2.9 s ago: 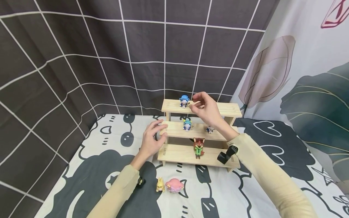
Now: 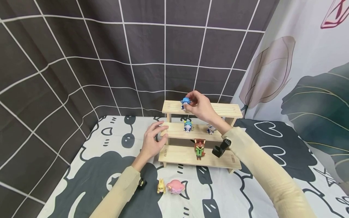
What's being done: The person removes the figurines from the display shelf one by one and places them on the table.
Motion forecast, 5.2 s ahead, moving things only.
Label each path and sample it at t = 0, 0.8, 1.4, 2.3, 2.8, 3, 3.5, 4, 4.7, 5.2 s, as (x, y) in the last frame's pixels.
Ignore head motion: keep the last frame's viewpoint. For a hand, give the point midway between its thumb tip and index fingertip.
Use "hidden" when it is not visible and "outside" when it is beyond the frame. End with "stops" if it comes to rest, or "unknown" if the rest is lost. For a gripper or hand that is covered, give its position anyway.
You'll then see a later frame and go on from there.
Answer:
blue-hatted figurine: (186, 104) (191, 108) (192, 115) (193, 126) (195, 130) (195, 133) (195, 138) (195, 143) (196, 151) (194, 158)
right hand: (188, 102) (193, 107) (194, 115) (195, 127) (197, 131) (197, 133) (197, 139) (197, 145) (198, 152) (197, 160)

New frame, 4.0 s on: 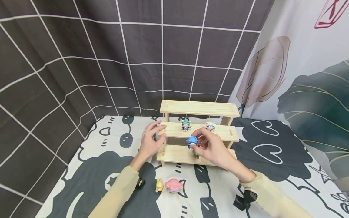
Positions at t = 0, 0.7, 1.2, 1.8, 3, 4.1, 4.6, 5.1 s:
blue-hatted figurine: (193, 142) (193, 150) (192, 157) (192, 162) (192, 174) (191, 183) (189, 186) (189, 187)
right hand: (195, 143) (196, 151) (195, 159) (194, 164) (193, 175) (192, 186) (191, 188) (190, 190)

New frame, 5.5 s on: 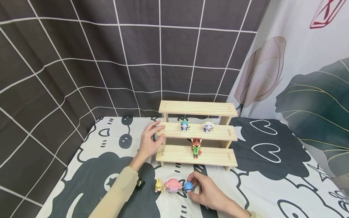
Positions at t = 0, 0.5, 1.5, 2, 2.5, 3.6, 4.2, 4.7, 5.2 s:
right hand: (189, 190) (190, 190) (195, 187) (201, 178) (209, 158) (220, 130) (219, 126) (217, 126) (214, 126)

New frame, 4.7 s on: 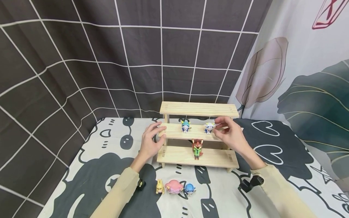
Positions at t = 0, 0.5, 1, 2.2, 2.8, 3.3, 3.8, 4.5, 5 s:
white and yellow figurine: (209, 128) (209, 128) (210, 128) (210, 129) (210, 132) (211, 135) (212, 141) (210, 150) (209, 157)
right hand: (218, 127) (216, 127) (213, 127) (214, 128) (213, 131) (214, 135) (215, 142) (214, 151) (213, 157)

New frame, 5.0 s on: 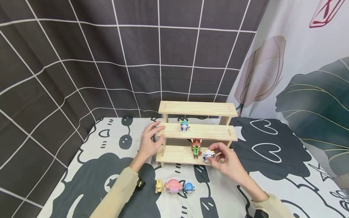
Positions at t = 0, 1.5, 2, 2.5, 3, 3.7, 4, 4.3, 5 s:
white and yellow figurine: (208, 156) (205, 175) (205, 181) (205, 186) stops
right hand: (212, 156) (207, 176) (207, 182) (207, 187) (206, 189) (206, 191) (206, 190) (209, 187) (212, 167)

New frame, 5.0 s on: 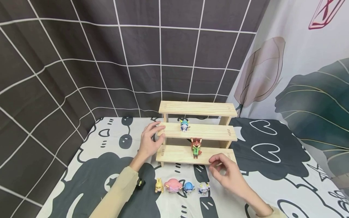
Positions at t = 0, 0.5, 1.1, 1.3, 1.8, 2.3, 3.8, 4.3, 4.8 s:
right hand: (212, 167) (209, 152) (204, 142) (203, 139) (199, 133) (195, 128) (189, 126) stops

